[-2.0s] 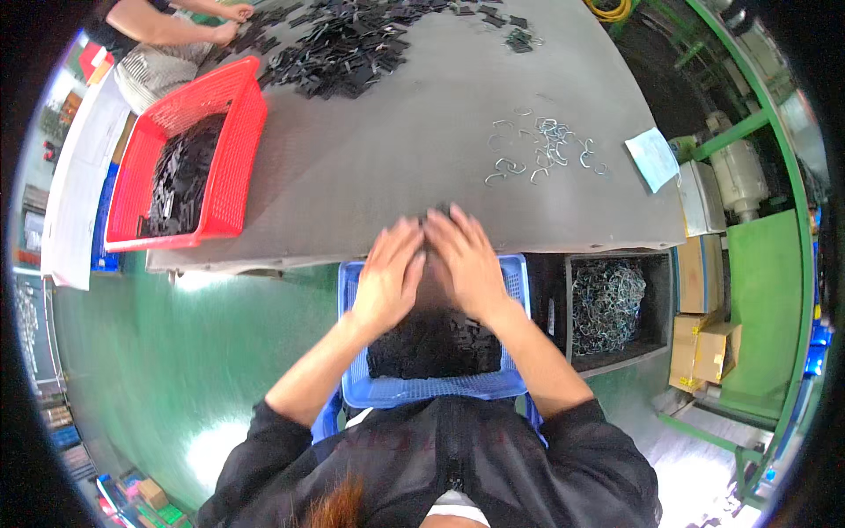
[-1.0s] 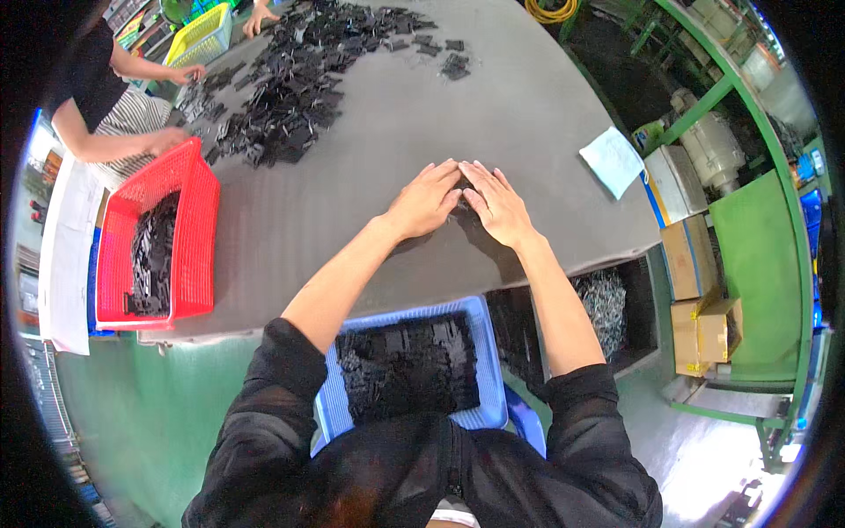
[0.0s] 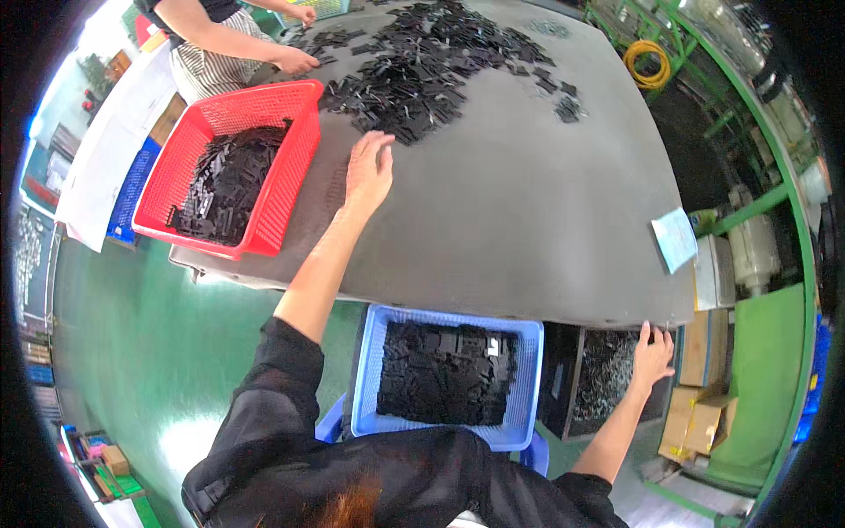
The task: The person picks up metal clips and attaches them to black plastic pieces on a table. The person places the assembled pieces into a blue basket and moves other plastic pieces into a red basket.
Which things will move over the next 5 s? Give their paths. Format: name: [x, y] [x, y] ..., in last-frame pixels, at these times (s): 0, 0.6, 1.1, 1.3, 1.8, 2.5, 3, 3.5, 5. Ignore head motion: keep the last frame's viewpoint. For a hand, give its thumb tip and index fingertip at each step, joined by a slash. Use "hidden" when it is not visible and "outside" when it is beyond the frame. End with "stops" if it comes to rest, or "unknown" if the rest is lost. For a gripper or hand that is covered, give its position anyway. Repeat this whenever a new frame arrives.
heap of black plastic buckles with hooks: [396, 103] [414, 107] [478, 139] [524, 175] [491, 164] stops
left hand: [389, 148]/[392, 136] [402, 74]/[385, 61] [474, 138]/[471, 109] [522, 171]/[517, 143] [416, 170]/[419, 153] [407, 189]/[415, 173] stops
right hand: [648, 326]/[661, 328] [591, 245]/[605, 225] [586, 237]/[602, 219] [584, 236]/[602, 219] [536, 201]/[545, 194] [547, 170]/[547, 166] [527, 159]/[534, 155] [558, 141]/[553, 140] [582, 179]/[594, 184]

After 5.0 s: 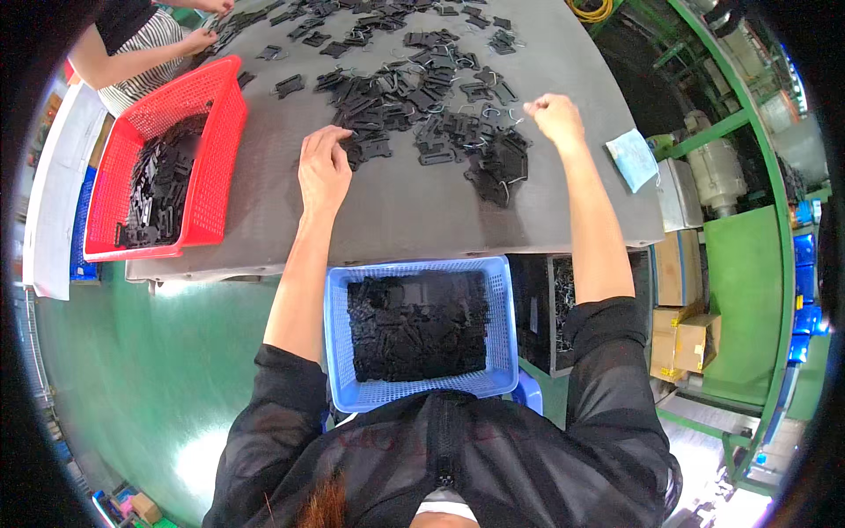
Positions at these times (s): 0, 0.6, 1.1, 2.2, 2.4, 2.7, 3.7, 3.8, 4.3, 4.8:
black plastic buckle: hidden hidden hidden hidden hidden [432, 162] [424, 157] [434, 163] [446, 191] hidden
black plastic buckle: hidden hidden hidden hidden hidden hidden [467, 150] [472, 150] [479, 150] [459, 227]
left hand: [334, 145]/[345, 132] [424, 130]/[422, 122] [420, 98]/[417, 95] [485, 162]/[487, 156] [452, 110]/[456, 103] [421, 106]/[425, 101] [410, 183]/[415, 154] [415, 189]/[421, 157] [421, 222]/[437, 190] [432, 237]/[441, 219]
right hand: [522, 105]/[536, 110] [534, 84]/[535, 97] [480, 127]/[486, 124] [524, 169]/[523, 161] [509, 155]/[510, 144] [518, 145]/[511, 141] [487, 188]/[476, 161] [477, 172]/[463, 152] [491, 184]/[473, 147] [474, 240]/[460, 214]

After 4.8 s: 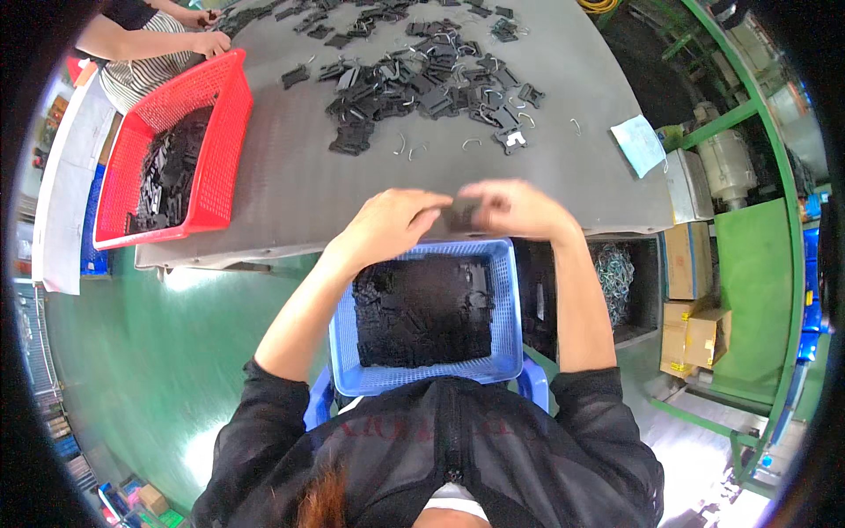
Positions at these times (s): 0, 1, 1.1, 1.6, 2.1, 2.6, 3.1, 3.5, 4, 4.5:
small bunch of black plastic buckles: hidden [488, 176] [488, 176] [475, 159] hidden hidden hidden hidden hidden hidden
small bunch of black plastic buckles: hidden hidden hidden hidden hidden hidden [444, 171] [450, 179] [465, 171] [465, 171]
left hand: [436, 218]/[445, 201] [433, 159]/[445, 136] [449, 161]/[456, 138] [417, 142]/[415, 115] [461, 145]/[465, 117] [385, 144]/[388, 131] [437, 129]/[430, 106] [422, 118]/[415, 104] [381, 82]/[371, 82] [334, 65]/[338, 70]
right hand: [479, 222]/[465, 197] [472, 119]/[481, 118] [507, 105]/[516, 102] [465, 163]/[484, 134] [444, 258]/[442, 245] [436, 128]/[436, 108] [473, 123]/[474, 112] [450, 156]/[446, 142] [427, 88]/[424, 79] [419, 89]/[426, 76]

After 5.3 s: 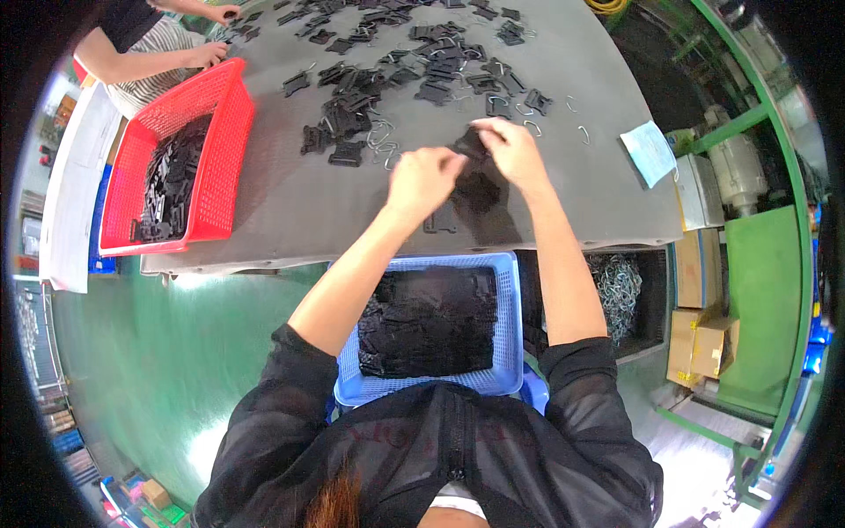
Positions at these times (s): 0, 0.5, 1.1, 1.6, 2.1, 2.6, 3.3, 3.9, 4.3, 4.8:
small bunch of black plastic buckles: [473, 194] [439, 229] hidden hidden hidden hidden hidden hidden hidden hidden
black plastic buckle: [499, 106] [499, 106] [499, 106] [494, 139] [484, 137] stops
black plastic buckle: hidden hidden hidden hidden hidden [444, 90] [502, 145] [540, 161] [542, 161] [506, 191]
black plastic buckle: hidden hidden hidden hidden hidden hidden [541, 104] [541, 104] [541, 104] [515, 101]
left hand: [458, 158]/[454, 158] [381, 155]/[389, 137] [472, 121]/[476, 100] [475, 157]/[481, 143] [463, 144]/[467, 139] [427, 110]/[427, 91] [498, 123]/[499, 120] [424, 113]/[423, 92] [425, 114]/[427, 94] [416, 114]/[416, 94]
right hand: [481, 134]/[474, 124] [428, 239]/[426, 213] [546, 127]/[553, 117] [486, 70]/[492, 80] [484, 113]/[497, 118] [466, 87]/[474, 99] [535, 141]/[539, 135] [550, 144]/[553, 129] [547, 174]/[554, 153] [509, 120]/[525, 97]

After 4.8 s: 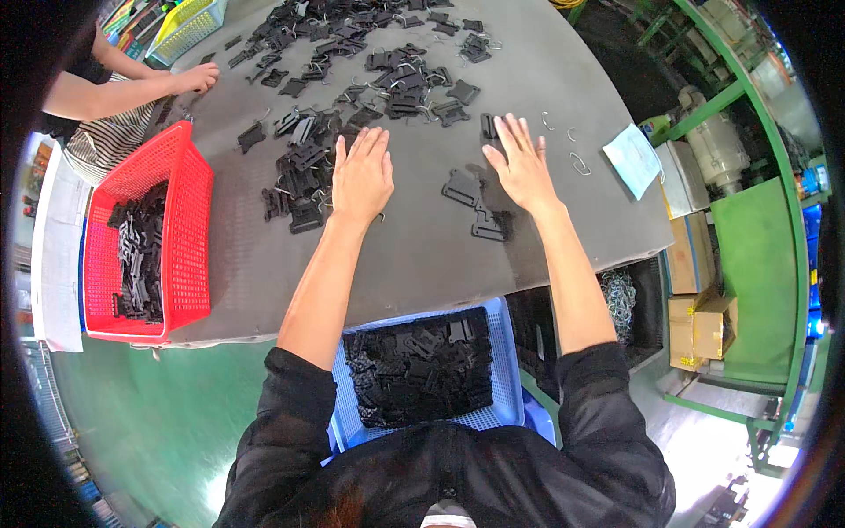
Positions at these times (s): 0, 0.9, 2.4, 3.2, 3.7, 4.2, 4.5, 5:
black plastic buckle: [490, 127] [460, 149] hidden hidden hidden hidden hidden hidden
handful of black plastic buckles with hooks: [407, 82] [407, 82] [404, 81] [439, 179] [459, 193] stops
left hand: [385, 155]/[382, 132] [389, 153]/[390, 133] [352, 141]/[356, 133] [394, 164]/[399, 149] [458, 146]/[455, 133] [412, 125]/[408, 121] [407, 175]/[409, 164] [412, 196]/[419, 175]
right hand: [486, 149]/[500, 120] [466, 181]/[462, 165] [380, 76]/[385, 48] [462, 123]/[456, 114] [524, 147]/[528, 135] [483, 147]/[489, 143] [523, 173]/[523, 159] [492, 149]/[488, 135]

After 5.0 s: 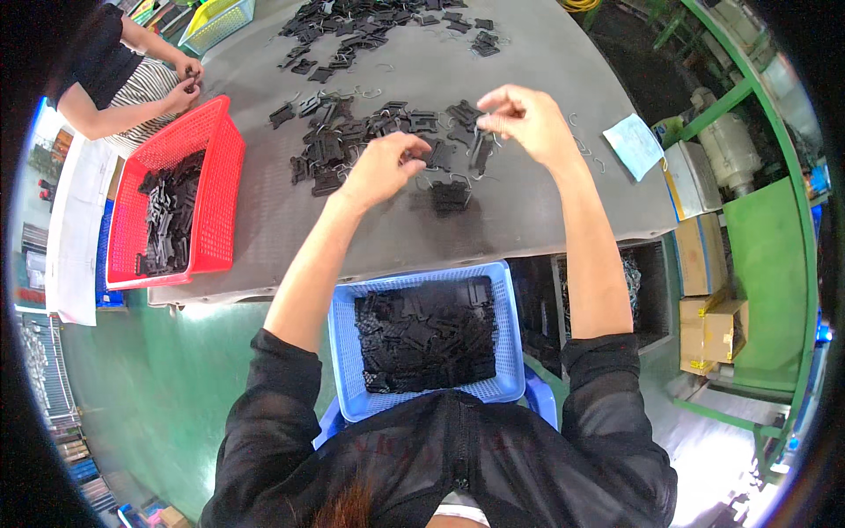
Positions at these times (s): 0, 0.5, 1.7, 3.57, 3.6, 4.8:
black plastic buckle: [481, 153] [504, 185] [504, 185] hidden hidden hidden
left hand: [418, 166]/[425, 149] [425, 175]/[428, 168] [392, 133]/[403, 128] [407, 195]/[407, 171] [409, 194]/[409, 170] [433, 135]/[424, 125]
right hand: [486, 121]/[484, 110] [501, 122]/[505, 126] [519, 153]/[519, 145] [456, 238]/[456, 229] [469, 209]/[469, 199] [503, 117]/[506, 109]

